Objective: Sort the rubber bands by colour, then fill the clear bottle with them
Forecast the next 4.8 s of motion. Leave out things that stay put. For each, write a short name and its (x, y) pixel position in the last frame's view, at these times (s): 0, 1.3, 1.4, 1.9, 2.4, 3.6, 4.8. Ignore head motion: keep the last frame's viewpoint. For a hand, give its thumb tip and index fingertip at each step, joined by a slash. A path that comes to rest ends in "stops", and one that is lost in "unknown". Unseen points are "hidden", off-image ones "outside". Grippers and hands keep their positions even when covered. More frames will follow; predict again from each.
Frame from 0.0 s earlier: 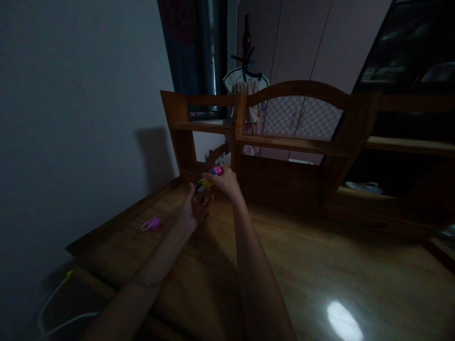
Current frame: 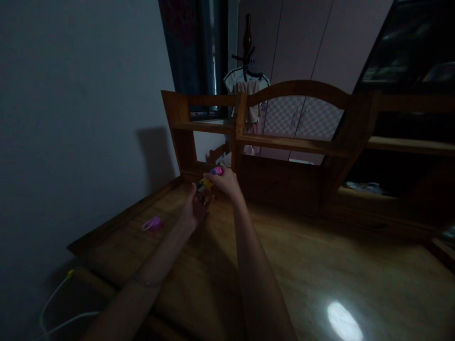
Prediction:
bunch of coloured rubber bands: (210, 179) (212, 179) (211, 180) (208, 184) (208, 182) (214, 181) (210, 188)
left hand: (195, 186)/(201, 185) (201, 189)/(205, 187) (201, 189)/(205, 187) (196, 194)/(201, 190) (194, 194)/(199, 191) (205, 191)/(208, 187) (198, 196)/(203, 193)

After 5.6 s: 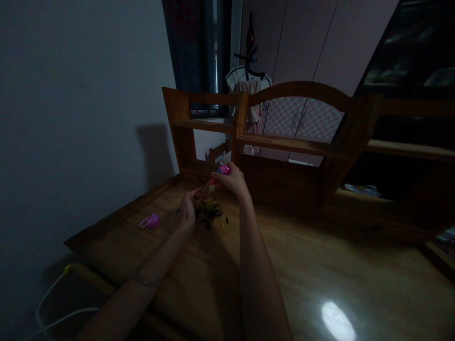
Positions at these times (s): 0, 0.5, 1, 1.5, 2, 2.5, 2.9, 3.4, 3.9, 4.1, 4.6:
bunch of coloured rubber bands: (215, 182) (217, 179) (215, 180) (215, 175) (210, 175) (211, 175) (212, 176) (214, 175) (211, 177) (208, 186) (207, 200)
left hand: (192, 192)/(202, 189) (193, 187)/(200, 186) (204, 188)/(206, 182) (203, 187)/(204, 181) (201, 188)/(201, 180) (200, 188)/(204, 182) (205, 188)/(207, 181) (204, 187)/(207, 181) (202, 189)/(207, 182) (199, 187)/(203, 182) (198, 192)/(203, 190)
right hand: (214, 174)/(223, 171) (216, 170)/(223, 172) (209, 175)/(217, 175) (208, 171)/(217, 169) (203, 175)/(213, 167) (207, 173)/(215, 165) (205, 175)/(214, 173) (208, 172)/(215, 166) (205, 175)/(210, 164) (207, 173)/(212, 163) (209, 179)/(214, 170)

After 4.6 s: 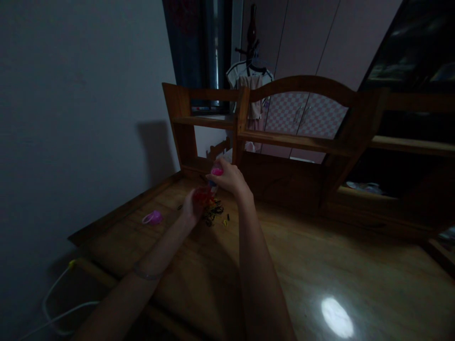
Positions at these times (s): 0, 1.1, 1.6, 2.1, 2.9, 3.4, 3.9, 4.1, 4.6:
bunch of coloured rubber bands: (208, 196) (213, 211) stops

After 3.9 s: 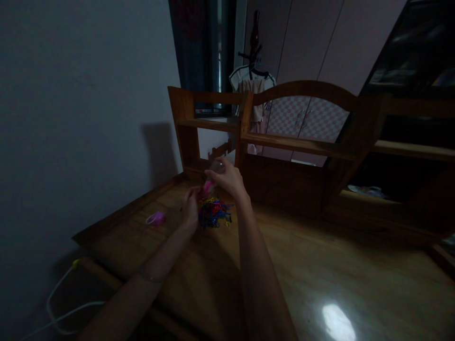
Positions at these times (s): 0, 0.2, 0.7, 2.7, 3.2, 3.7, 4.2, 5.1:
right hand: (208, 171)/(216, 161) (213, 167)/(222, 159) (218, 163)/(228, 162) (209, 174)/(213, 165) (211, 174)/(215, 164) (209, 176)/(211, 162) (209, 173)/(213, 162) (215, 171)/(219, 161)

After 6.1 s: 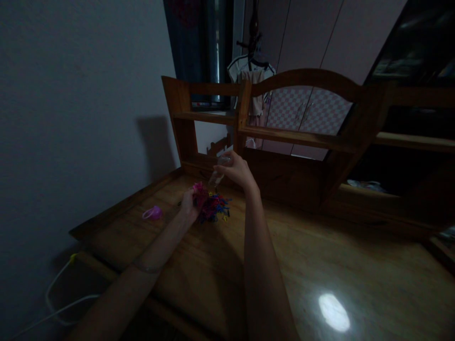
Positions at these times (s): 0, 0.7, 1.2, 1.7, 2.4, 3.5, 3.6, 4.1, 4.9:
left hand: (202, 193)/(199, 187) (204, 197)/(203, 182) (203, 193)/(206, 179) (201, 193)/(204, 180) (199, 192)/(201, 184) (196, 181)/(201, 179) (196, 181)/(201, 179) (201, 182)/(199, 185) (211, 190)/(212, 189)

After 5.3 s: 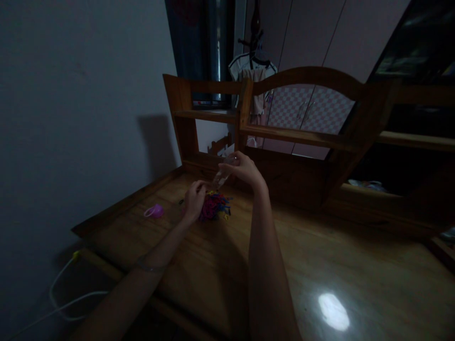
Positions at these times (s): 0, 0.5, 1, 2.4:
clear plastic bottle: (225, 171) (220, 162) (207, 137) (308, 233)
pink bottle cap with loop: (154, 211) (154, 211) (154, 211) (283, 223)
left hand: (205, 185)/(211, 186) (212, 180)/(215, 182) (161, 215)/(156, 207) (285, 230)/(283, 218)

